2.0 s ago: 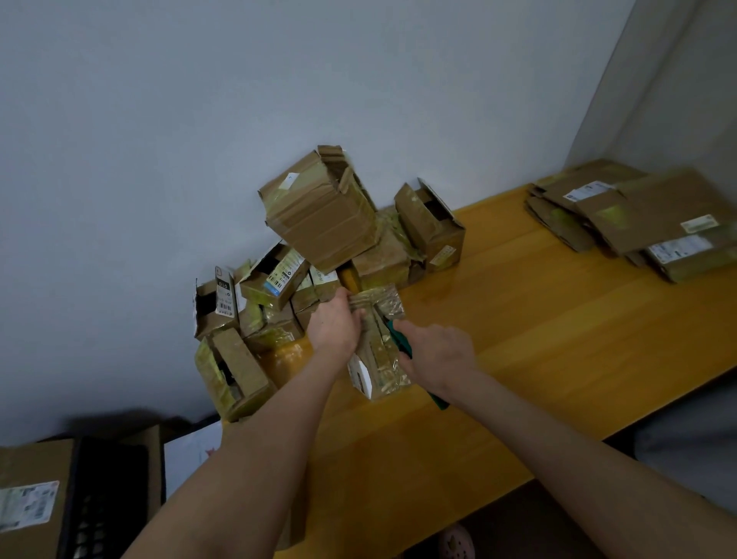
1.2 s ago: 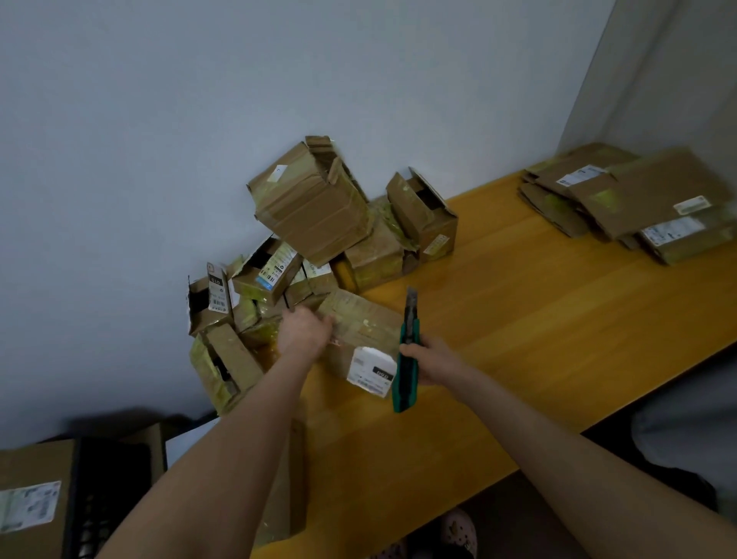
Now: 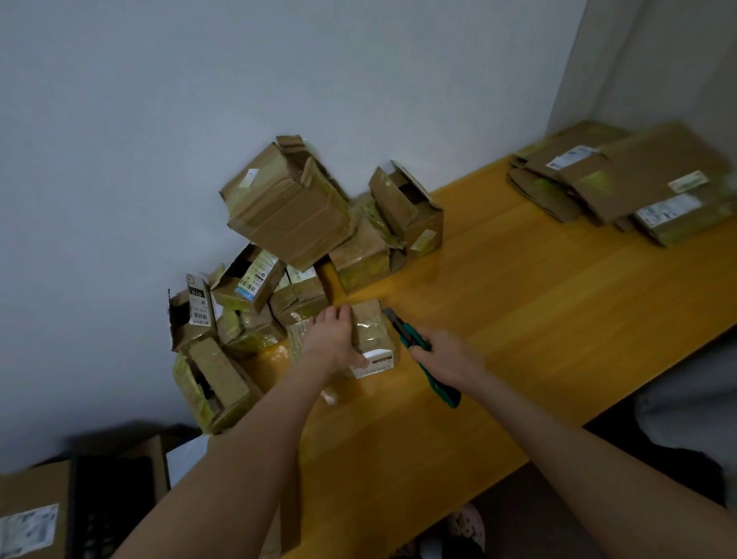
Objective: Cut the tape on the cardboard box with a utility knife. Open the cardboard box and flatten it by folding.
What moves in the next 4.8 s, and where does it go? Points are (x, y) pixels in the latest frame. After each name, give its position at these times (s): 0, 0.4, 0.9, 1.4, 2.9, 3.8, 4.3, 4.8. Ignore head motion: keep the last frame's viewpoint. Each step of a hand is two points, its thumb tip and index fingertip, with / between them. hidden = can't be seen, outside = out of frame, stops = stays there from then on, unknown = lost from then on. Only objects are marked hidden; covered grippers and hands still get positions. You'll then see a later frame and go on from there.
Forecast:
green utility knife: (423, 355) (430, 358) (455, 355) (431, 347) (437, 386) stops
small taped cardboard box with white label and red sticker: (349, 342) (350, 345) (352, 344) (358, 359) (361, 368) (363, 335) (377, 336) (360, 290)
left hand: (366, 362)/(346, 299) (368, 362)/(346, 301) (376, 354)/(341, 304) (356, 349)/(327, 316) (338, 342)/(332, 352) (316, 309)/(323, 316) (357, 291)/(333, 309) (315, 284)/(251, 267)
right hand: (410, 344)/(410, 347) (415, 349)/(428, 356) (437, 341)/(437, 346) (433, 346)/(441, 338) (379, 359)/(382, 364) (402, 312)/(409, 317) (393, 312)/(433, 268) (415, 284)/(412, 299)

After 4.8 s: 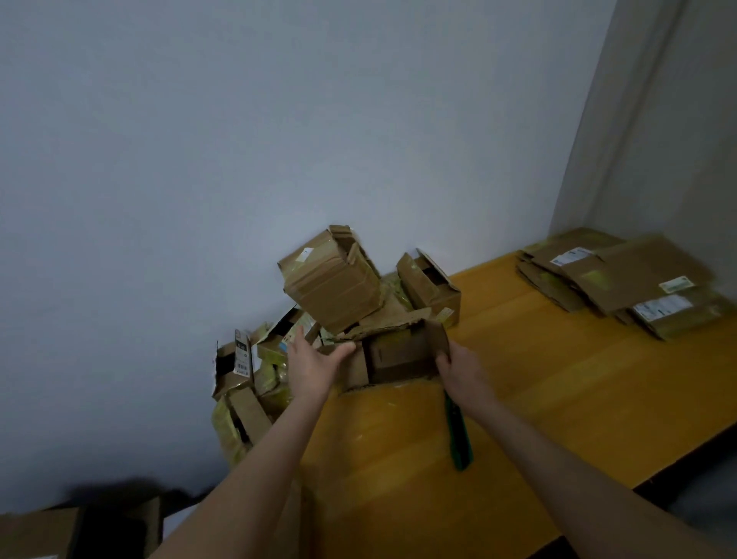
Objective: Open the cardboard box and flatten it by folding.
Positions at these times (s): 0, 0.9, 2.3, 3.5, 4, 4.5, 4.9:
small taped cardboard box with white label and red sticker: (391, 352) (412, 367) (414, 363) (406, 349) (394, 354) (385, 373) (362, 410)
left hand: (355, 343)/(302, 324) (350, 375)/(361, 370) (377, 382)/(374, 379) (351, 325)/(358, 345) (329, 335)/(332, 336) (324, 337)/(338, 359) (324, 408)/(318, 400)
right hand: (439, 350)/(436, 363) (464, 345)/(454, 372) (459, 340)/(456, 354) (425, 355)/(454, 353) (465, 341)/(444, 372) (426, 380)/(440, 365) (414, 413)/(420, 402)

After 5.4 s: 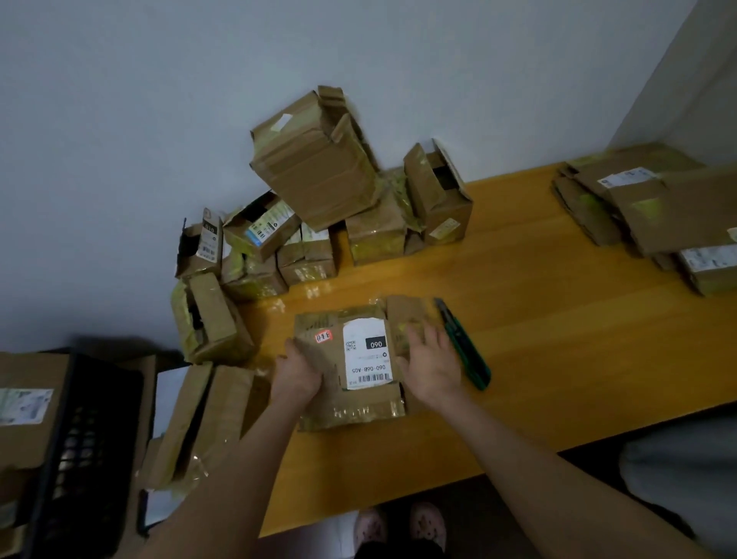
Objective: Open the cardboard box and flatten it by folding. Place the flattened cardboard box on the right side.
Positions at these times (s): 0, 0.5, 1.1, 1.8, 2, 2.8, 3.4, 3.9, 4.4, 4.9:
small taped cardboard box with white label and red sticker: (363, 362) (369, 369) (371, 369) (374, 371) (374, 369) (374, 355) (541, 308) (624, 224) (625, 184) (649, 169)
left hand: (318, 366)/(291, 343) (357, 345)/(346, 317) (355, 358)/(342, 328) (358, 382)/(342, 350) (358, 383)/(341, 352) (323, 342)/(294, 335) (532, 293)/(492, 290) (626, 198)/(592, 185) (620, 159)/(602, 145) (629, 185)/(609, 156)
right hand: (395, 353)/(408, 315) (359, 345)/(365, 313) (361, 343)/(366, 313) (367, 378)/(375, 350) (366, 376)/(372, 346) (407, 357)/(444, 328) (653, 301)/(676, 260) outside (710, 147)/(718, 135) (676, 165)/(679, 143)

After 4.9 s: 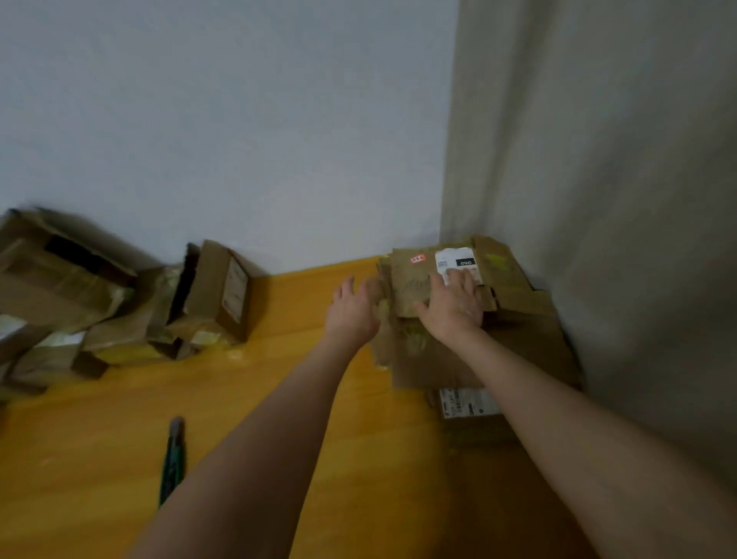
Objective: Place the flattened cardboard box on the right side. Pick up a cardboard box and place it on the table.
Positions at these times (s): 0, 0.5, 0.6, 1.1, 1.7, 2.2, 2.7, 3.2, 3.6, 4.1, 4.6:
green utility knife: (173, 467) (173, 467) (173, 467) (173, 467) (173, 467) (173, 467) (173, 467) (173, 467) (173, 467) (167, 457) (161, 447)
larger cardboard box with small white diamond sticker: (58, 271) (58, 271) (58, 271) (58, 271) (50, 272) (82, 272) (42, 301) (69, 347) (78, 424) (87, 450) (82, 444)
left hand: (373, 315)/(362, 277) (247, 405)/(225, 352) (207, 424)/(186, 368) outside outside outside outside outside outside outside/(19, 403) outside/(30, 398)
right hand: (416, 298)/(434, 269) (281, 376)/(296, 328) (238, 395)/(256, 346) outside/(2, 437) outside/(50, 279) outside/(63, 273) outside outside/(15, 378) outside/(98, 369) (24, 463)/(87, 432) (122, 456)/(154, 437)

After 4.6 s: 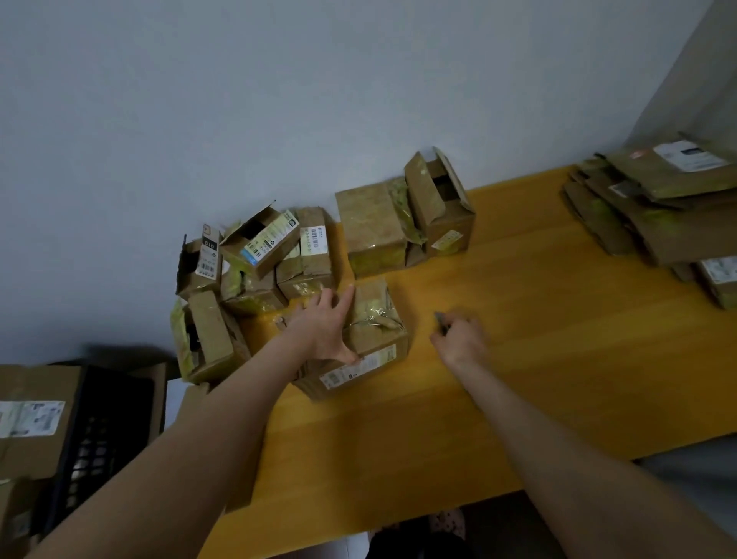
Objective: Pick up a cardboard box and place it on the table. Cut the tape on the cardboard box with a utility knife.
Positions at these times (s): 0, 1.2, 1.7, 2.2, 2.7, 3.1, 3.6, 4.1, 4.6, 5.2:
green utility knife: (444, 330) (428, 335) (433, 357) (443, 371) (437, 320) (392, 285) (383, 290) (388, 332) (389, 352) (404, 323)
larger cardboard box with small white diamond sticker: (348, 340) (350, 341) (349, 343) (349, 344) (351, 334) (356, 308) (367, 317) (363, 321) (362, 327) (340, 330)
left hand: (360, 363)/(351, 281) (359, 367)/(341, 287) (361, 366)/(340, 290) (361, 371)/(343, 290) (365, 353)/(340, 282) (370, 312)/(306, 271) (333, 285)/(309, 265) (336, 285)/(317, 276) (325, 291)/(314, 282) (285, 316)/(278, 324)
right hand: (433, 331)/(445, 318) (412, 329)/(407, 310) (422, 337)/(422, 344) (415, 350)/(420, 346) (419, 305)/(433, 316) (387, 269)/(384, 274) (371, 283)/(377, 288) (371, 322)/(373, 311) (383, 331)/(380, 333) (386, 320)/(397, 309)

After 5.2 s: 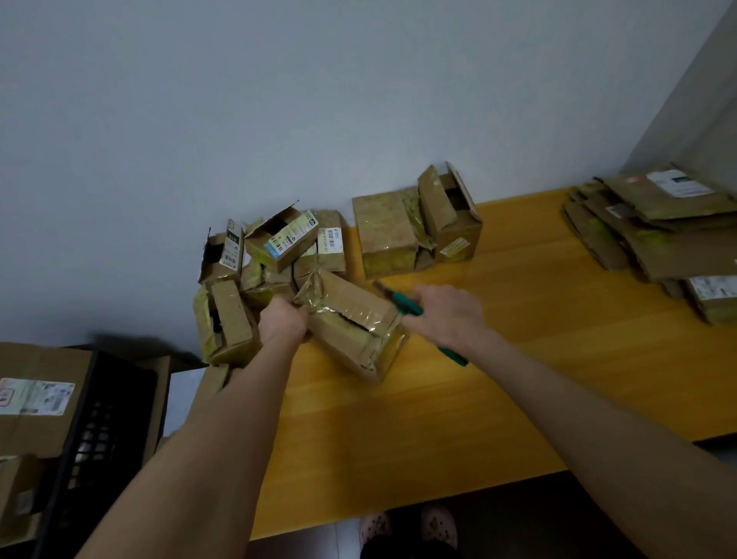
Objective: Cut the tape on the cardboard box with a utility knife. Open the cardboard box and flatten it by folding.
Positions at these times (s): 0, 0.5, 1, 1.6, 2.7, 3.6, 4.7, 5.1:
green utility knife: (417, 315) (407, 310) (433, 309) (433, 337) (450, 333) (457, 338) stops
larger cardboard box with small white diamond sticker: (351, 325) (350, 326) (351, 325) (347, 333) (354, 324) (375, 339) (388, 299) (396, 291)
left hand: (304, 305)/(297, 312) (351, 328)/(331, 264) (378, 343)/(377, 271) (374, 355)/(361, 282) (382, 302)/(324, 267) (380, 338)/(345, 283) (353, 278)/(352, 274) (374, 267)/(372, 283)
right hand: (402, 310)/(412, 302) (398, 296)/(401, 308) (420, 300)/(424, 295) (413, 332)/(405, 302) (435, 328)/(442, 312) (393, 325)/(403, 339) (428, 298)/(432, 313) (399, 285)/(457, 251)

